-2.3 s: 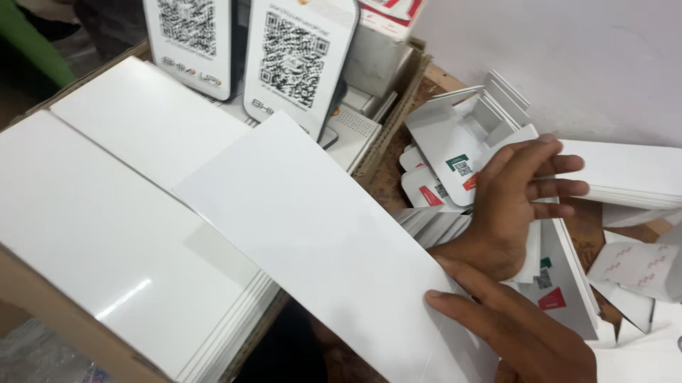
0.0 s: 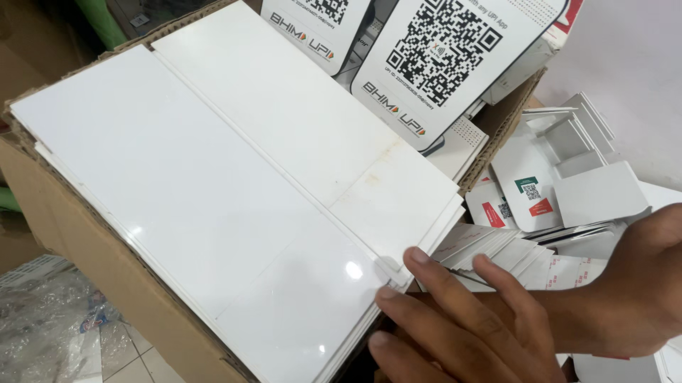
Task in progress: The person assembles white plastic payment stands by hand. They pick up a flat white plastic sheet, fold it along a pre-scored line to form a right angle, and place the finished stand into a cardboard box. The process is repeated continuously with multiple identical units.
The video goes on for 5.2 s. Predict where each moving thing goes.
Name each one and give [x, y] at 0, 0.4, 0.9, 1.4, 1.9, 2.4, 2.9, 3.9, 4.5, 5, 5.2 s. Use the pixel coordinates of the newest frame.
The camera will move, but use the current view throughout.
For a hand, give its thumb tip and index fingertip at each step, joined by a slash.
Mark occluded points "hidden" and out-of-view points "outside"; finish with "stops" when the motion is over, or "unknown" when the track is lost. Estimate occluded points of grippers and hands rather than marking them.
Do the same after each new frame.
left hand: outside outside outside outside outside/[677, 300] outside/[680, 306] outside outside outside outside outside
right hand: [390, 366]/[388, 339] outside outside outside outside outside outside outside outside outside outside

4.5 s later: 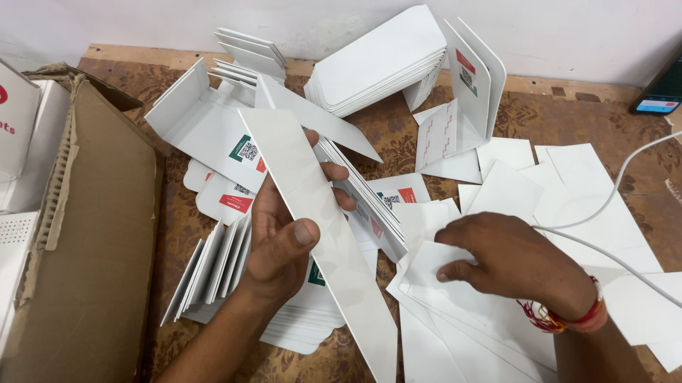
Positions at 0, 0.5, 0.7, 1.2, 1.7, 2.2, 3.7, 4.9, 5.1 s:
flat white plastic sheet: [318, 239] [366, 261] [406, 283] [415, 282] [406, 270] [394, 266] [294, 263] [332, 231] [354, 235]
flat white plastic sheet: [469, 296] [457, 316] [438, 289] [436, 282] [412, 270] [396, 266] [294, 263] [335, 231] [356, 234]
left hand: [318, 224]/[311, 139] [372, 321]/[385, 175] [399, 379]/[420, 208] outside/[431, 225] [383, 376]/[431, 227] [436, 376]/[370, 172] [304, 307]/[210, 180] [304, 210]/[179, 150] [301, 205]/[210, 164]
right hand: [436, 281]/[436, 250] [478, 340]/[469, 299] [466, 309]/[463, 266] [426, 290]/[445, 229] [413, 302]/[443, 194] [408, 301]/[457, 195] outside/[371, 271] [535, 302]/[496, 264] [444, 259]/[403, 255]

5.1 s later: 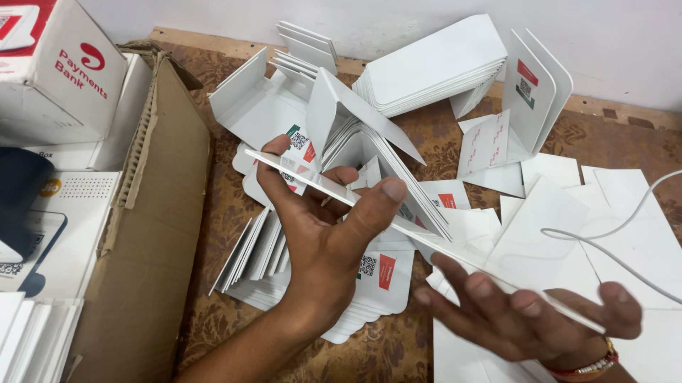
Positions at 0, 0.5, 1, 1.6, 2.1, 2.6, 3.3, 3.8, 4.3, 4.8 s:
flat white plastic sheet: [416, 234] [437, 166] [414, 203] [368, 214] [272, 215] outside outside outside outside outside
flat white plastic sheet: [416, 234] [436, 167] [411, 207] [356, 221] [248, 225] outside outside outside outside hidden
left hand: [386, 196]/[290, 149] [399, 199]/[268, 111] [432, 303]/[291, 116] [306, 280]/[281, 67] [142, 143]/[197, 116] [143, 125]/[187, 120] [240, 108]/[267, 115] [242, 116]/[262, 133] [262, 115]/[283, 126] [233, 128]/[259, 136]
right hand: [495, 272]/[457, 261] [473, 262]/[485, 226] [479, 334]/[457, 248] [433, 349]/[439, 268] [345, 358]/[316, 265] outside outside outside outside outside

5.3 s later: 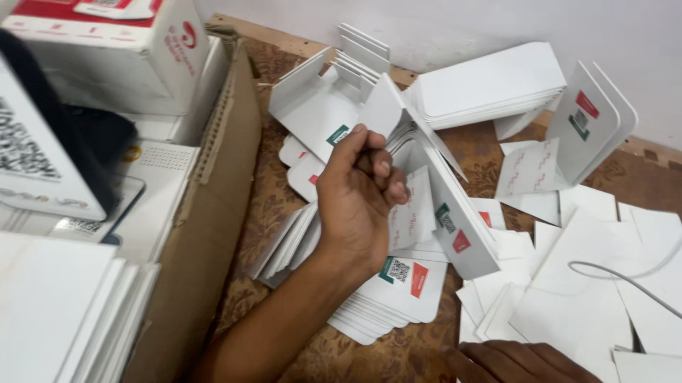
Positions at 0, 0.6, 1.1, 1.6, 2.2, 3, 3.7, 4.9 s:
flat white plastic sheet: [570, 287] [570, 287] [590, 303] [604, 298] [587, 290] [440, 157] [550, 260] [494, 181]
flat white plastic sheet: hidden [603, 366] [603, 366] [603, 366] [603, 366] [603, 366] hidden [581, 369]
left hand: [357, 132]/[376, 151] [413, 169]/[434, 189] [433, 174]/[449, 198] [465, 197]/[473, 217] [538, 273]/[504, 231] [418, 166]/[409, 163] [393, 211]/[547, 251] [475, 216]/[494, 170]
right hand: [467, 376]/[457, 343] [549, 298]/[594, 301] [543, 295]/[633, 273] [608, 287]/[609, 271] [608, 325]/[602, 288] [575, 293]/[575, 266] outside/[635, 286] [546, 344]/[561, 337]

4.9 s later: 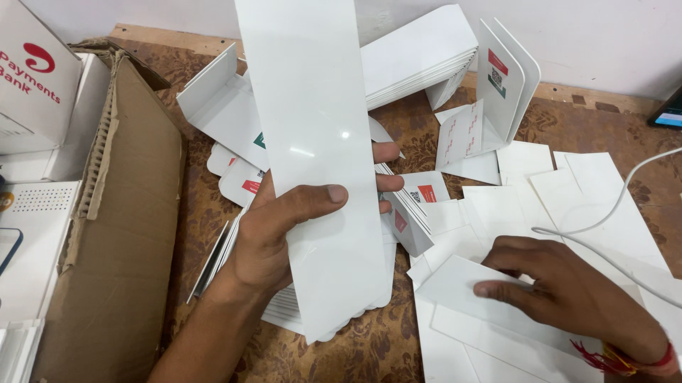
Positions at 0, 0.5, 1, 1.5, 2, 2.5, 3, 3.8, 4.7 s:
flat white plastic sheet: [320, 160] [346, 170] [446, 226] [396, 208] [444, 238] [428, 221] [368, 227] [415, 250] [401, 229]
flat white plastic sheet: [506, 312] [499, 285] [495, 270] [465, 230] [450, 241] [423, 236] [352, 232] [389, 256] [376, 240]
left hand: [333, 197]/[369, 139] [374, 212]/[400, 169] [448, 286]/[475, 262] [420, 260]/[442, 234] [472, 301]/[474, 241] [449, 348]/[412, 183] [381, 320]/[278, 122] [441, 276]/[324, 143] [376, 201]/[285, 144]
right hand: [481, 292]/[496, 282] [551, 253]/[528, 246] [552, 243]/[524, 245] [505, 263]/[501, 259] [472, 275]/[468, 265] [437, 325]/[440, 248] [436, 351]/[414, 283] [467, 336]/[488, 331] [449, 316]/[446, 288]

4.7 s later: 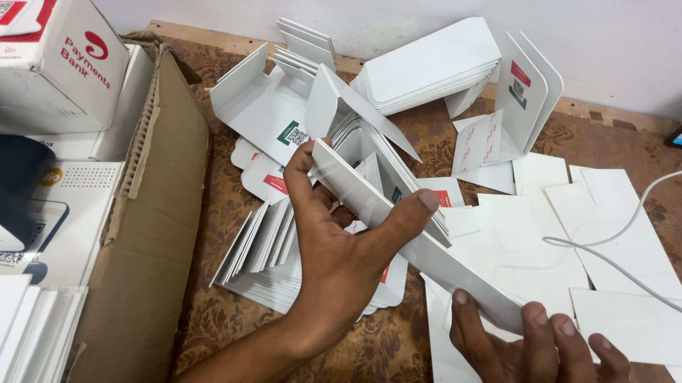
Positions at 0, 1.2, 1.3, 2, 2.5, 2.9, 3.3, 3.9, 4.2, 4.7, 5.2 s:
flat white plastic sheet: [416, 239] [146, 218] [92, 244] outside outside outside outside hidden hidden hidden hidden
flat white plastic sheet: [416, 239] outside outside outside hidden hidden hidden hidden hidden hidden hidden
flat white plastic sheet: hidden hidden hidden hidden hidden hidden [500, 331] [506, 330] [492, 337] [423, 281] [385, 231]
left hand: [421, 202]/[329, 144] [83, 120]/[162, 113] [113, 110]/[178, 105] [161, 96]/[210, 101] [177, 103]/[218, 106] [234, 116]/[270, 124] [330, 152]/[354, 169] [372, 175]/[388, 193] [444, 262]/[444, 227] [423, 280]/[465, 247] [401, 214]/[427, 170]
right hand: [465, 326]/[467, 297] outside/[120, 349] outside outside outside [386, 349]/[399, 294] [494, 339]/[499, 255] [497, 323]/[499, 275] [503, 300]/[506, 315] [498, 286]/[497, 265] [457, 332]/[493, 267]

